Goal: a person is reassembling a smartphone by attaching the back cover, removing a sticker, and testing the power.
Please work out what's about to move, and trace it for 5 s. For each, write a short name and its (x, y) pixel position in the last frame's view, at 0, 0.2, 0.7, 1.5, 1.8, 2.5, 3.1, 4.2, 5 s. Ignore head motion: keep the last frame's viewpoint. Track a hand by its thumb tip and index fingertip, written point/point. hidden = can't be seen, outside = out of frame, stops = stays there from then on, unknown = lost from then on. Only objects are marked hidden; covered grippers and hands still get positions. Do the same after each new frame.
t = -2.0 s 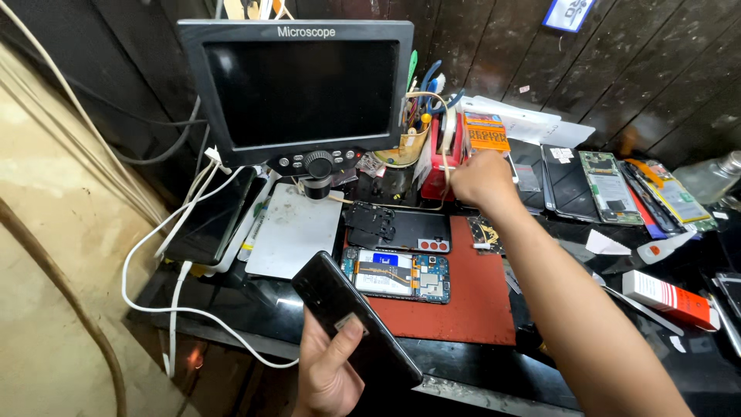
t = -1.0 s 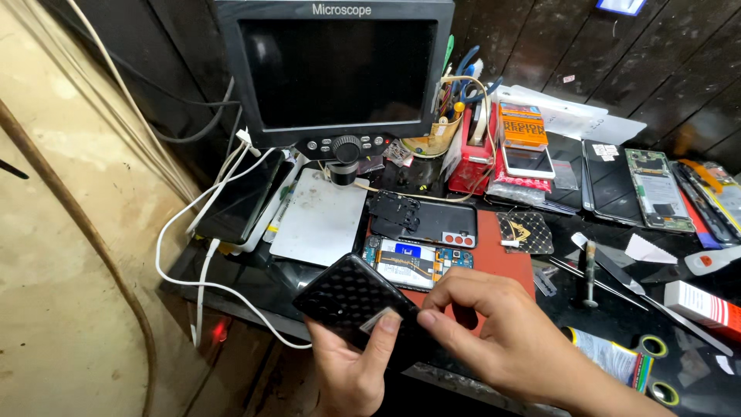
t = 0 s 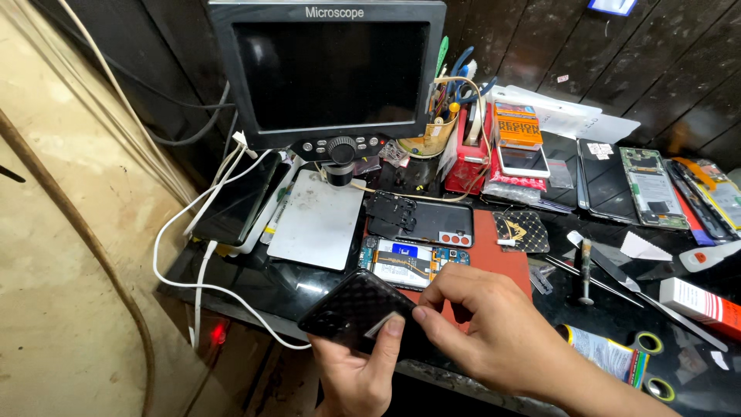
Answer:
black smartphone with patterned back: (366, 317) (364, 316) (368, 321) (377, 314) (375, 316) (388, 322) (380, 301) (417, 330) (396, 334)
left hand: (395, 325)/(354, 298) (393, 324)/(350, 294) (397, 326)/(357, 299) (394, 319)/(352, 276) (397, 322)/(363, 277) (389, 324)/(379, 289) (377, 301)/(361, 260) (409, 321)/(402, 278) (385, 325)/(391, 273)
right hand: (418, 314)/(430, 322) (421, 319)/(428, 323) (419, 314)/(427, 321) (412, 334)/(417, 297) (406, 321)/(416, 316) (418, 318)/(418, 326) (454, 337)/(421, 310) (483, 148)/(481, 152) (468, 156)/(489, 178)

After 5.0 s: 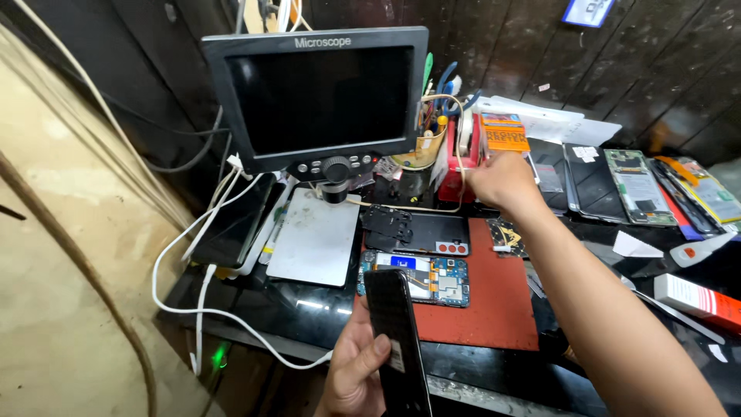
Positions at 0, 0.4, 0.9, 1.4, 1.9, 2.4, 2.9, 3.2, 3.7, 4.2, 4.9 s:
black smartphone with patterned back: (397, 344) (401, 343) (415, 325) (421, 337) (422, 338) (411, 345) (410, 342) (409, 339) (407, 341) (400, 332) (414, 339)
left hand: (386, 336)/(389, 284) (390, 340)/(381, 298) (418, 344)/(390, 299) (382, 332)/(404, 307) (419, 339)/(408, 294) (398, 332)/(389, 303) (413, 342)/(397, 309) (412, 342)/(397, 322) (411, 342)/(392, 339) (400, 339)/(381, 334) (415, 341)/(398, 303)
right hand: (458, 165)/(479, 185) (488, 185)/(493, 172) (425, 310)/(447, 259) (430, 306)/(443, 262) (432, 309)/(442, 265) (469, 312)/(462, 315) (441, 315)/(443, 328) (438, 312)/(441, 326) (436, 308)/(443, 326) (431, 322)/(455, 347) (420, 316)/(431, 311)

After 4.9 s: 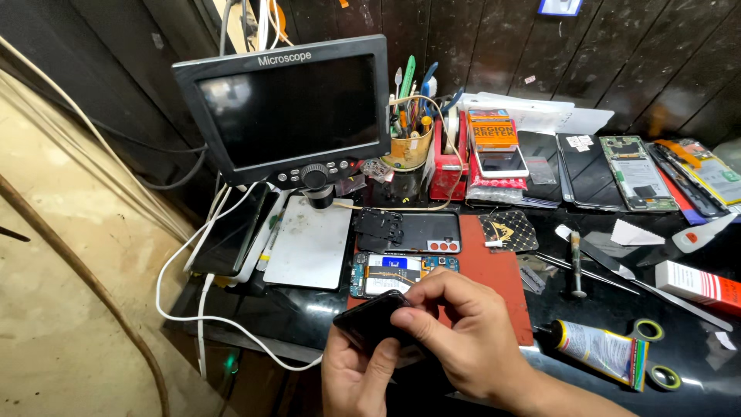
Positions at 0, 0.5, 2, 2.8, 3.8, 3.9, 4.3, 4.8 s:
black smartphone with patterned back: (394, 337) (409, 346) (390, 330) (374, 327) (355, 327) (354, 326) (365, 326) (364, 326)
left hand: (395, 340)/(382, 303) (399, 338)/(391, 293) (358, 314)/(368, 284) (370, 324)/(350, 275) (350, 319)/(323, 277) (354, 322)/(327, 282) (381, 331)/(344, 300) (383, 332)/(344, 304)
right hand: (397, 314)/(409, 309) (410, 303)/(417, 311) (479, 156)/(474, 152) (447, 154)/(450, 160) (489, 176)/(494, 182) (482, 194)/(486, 201) (406, 322)/(416, 327) (403, 320)/(411, 324)

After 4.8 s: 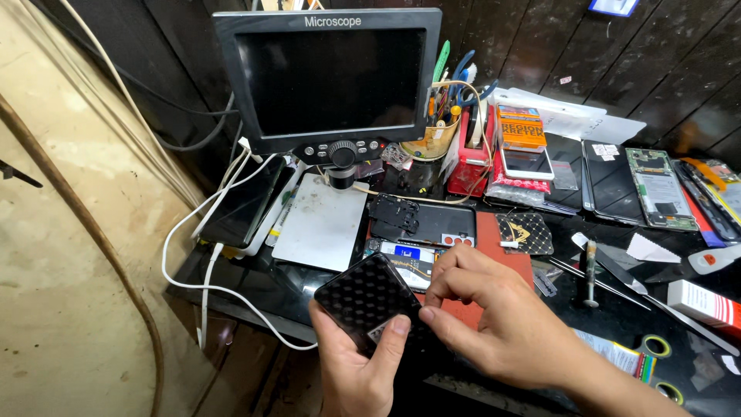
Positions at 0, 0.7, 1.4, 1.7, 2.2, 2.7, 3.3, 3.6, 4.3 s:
black smartphone with patterned back: (379, 313) (377, 313) (386, 319) (401, 326) (408, 331) (411, 329) (396, 326) (385, 319) (373, 306)
left hand: (399, 321)/(359, 288) (392, 317)/(351, 283) (400, 325)/(363, 279) (401, 323)/(376, 267) (410, 325)/(384, 273) (410, 325)/(398, 270) (390, 311)/(388, 266) (375, 299)/(371, 263) (363, 291)/(359, 254)
right hand: (424, 311)/(431, 316) (434, 305)/(425, 280) (418, 307)/(423, 319) (429, 297)/(421, 311) (413, 298)/(419, 308) (421, 290)/(426, 305) (453, 261)/(447, 248) (495, 152)/(492, 152) (473, 147)/(477, 154)

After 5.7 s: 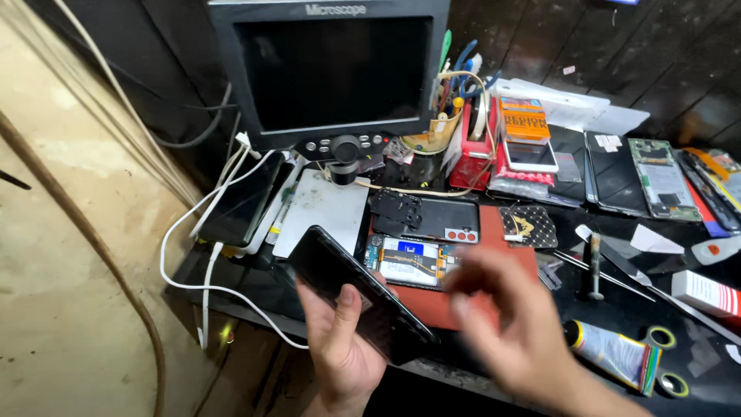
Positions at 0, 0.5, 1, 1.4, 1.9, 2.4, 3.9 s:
black smartphone with patterned back: (360, 295) (375, 297) (380, 297) stops
left hand: (350, 288)/(319, 245) (368, 291)/(329, 250) (412, 319)/(340, 259) (423, 330)/(358, 263) (427, 332)/(357, 268) (427, 334)/(367, 287) (426, 336)/(364, 266)
right hand: (461, 293)/(459, 248) (446, 330)/(441, 290) (465, 314)/(460, 286) (458, 317)/(474, 335) (455, 316)/(472, 333) (453, 318)/(475, 335) (451, 321)/(458, 329)

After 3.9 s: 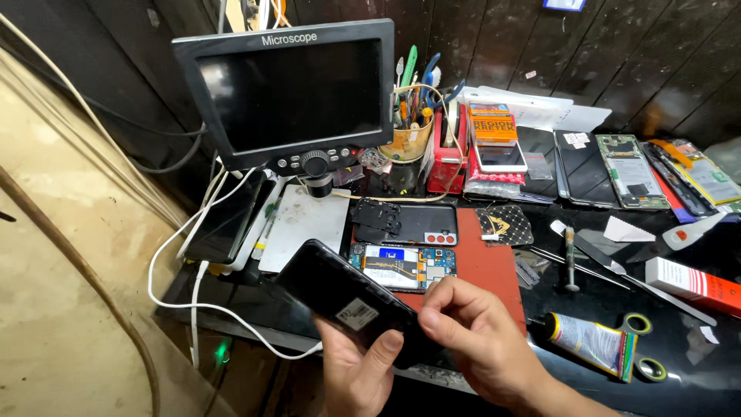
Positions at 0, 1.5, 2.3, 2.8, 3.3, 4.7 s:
black smartphone with patterned back: (357, 303) (431, 329) (434, 324) (463, 341) (483, 289) (524, 294)
left hand: (395, 333)/(339, 271) (440, 367)/(435, 291) (451, 356)/(430, 274) (440, 321)/(447, 328) (442, 318)/(496, 298) (517, 385)/(515, 327)
right hand: (422, 319)/(430, 326) (450, 322)/(445, 311) (447, 286)/(449, 249) (492, 293)/(426, 318) (511, 282)/(465, 271) (578, 287)/(493, 275)

